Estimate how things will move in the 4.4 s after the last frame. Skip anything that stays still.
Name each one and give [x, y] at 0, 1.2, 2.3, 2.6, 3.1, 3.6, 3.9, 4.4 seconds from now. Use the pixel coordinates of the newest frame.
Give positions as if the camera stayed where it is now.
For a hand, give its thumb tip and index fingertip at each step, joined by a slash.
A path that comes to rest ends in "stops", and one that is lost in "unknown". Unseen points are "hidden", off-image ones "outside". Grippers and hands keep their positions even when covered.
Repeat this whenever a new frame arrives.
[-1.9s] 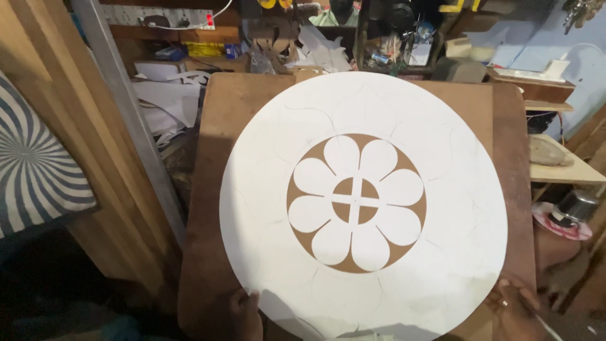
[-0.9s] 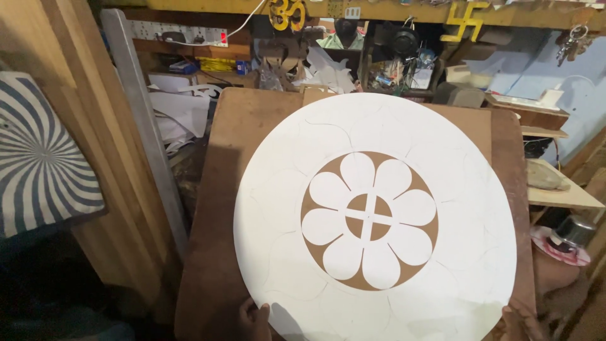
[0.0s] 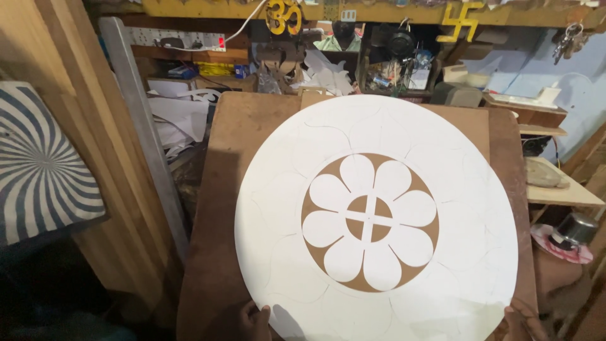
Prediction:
right hand: [511, 310]/[511, 303] [510, 311]/[510, 305] [507, 318]/[510, 309] [507, 316]/[502, 310] [504, 314]/[497, 307] stops

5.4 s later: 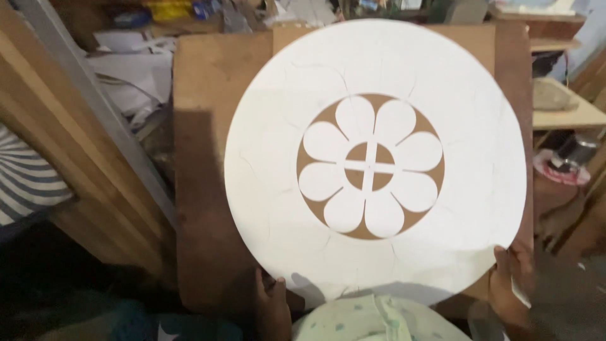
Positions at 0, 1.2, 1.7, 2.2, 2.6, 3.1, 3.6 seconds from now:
flat metal cutting blade: [520, 294] [526, 297] [518, 298] [513, 297] [507, 291] stops
left hand: [281, 279]/[263, 269] [292, 276]/[277, 263] [288, 279]/[275, 263] [286, 280]/[268, 265] stops

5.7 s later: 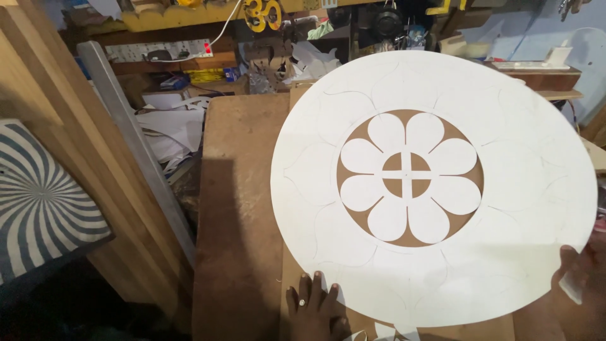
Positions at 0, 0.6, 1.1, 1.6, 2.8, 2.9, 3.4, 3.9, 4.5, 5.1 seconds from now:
flat metal cutting blade: hidden [517, 311] hidden hidden [478, 322] [478, 324] hidden hidden hidden hidden

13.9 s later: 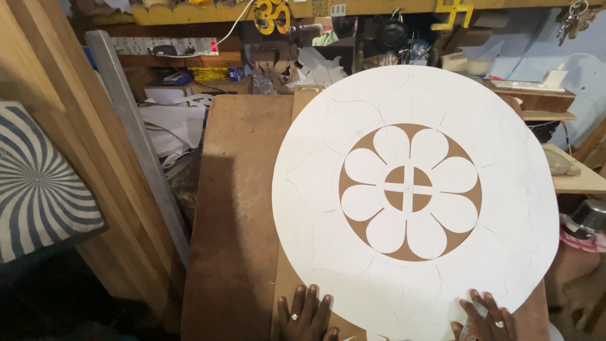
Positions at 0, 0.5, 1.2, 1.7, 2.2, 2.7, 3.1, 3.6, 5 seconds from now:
flat metal cutting blade: [468, 334] [467, 336] [467, 336] [467, 336] [467, 335] [467, 335] [467, 335] [465, 332] outside
left hand: [334, 327]/[325, 297] [333, 329]/[325, 298] [334, 328]/[325, 298] [333, 328]/[325, 298] [333, 328]/[325, 298] [334, 325]/[325, 299] [333, 327]/[325, 297] [334, 324]/[325, 297] [338, 297]/[332, 267]

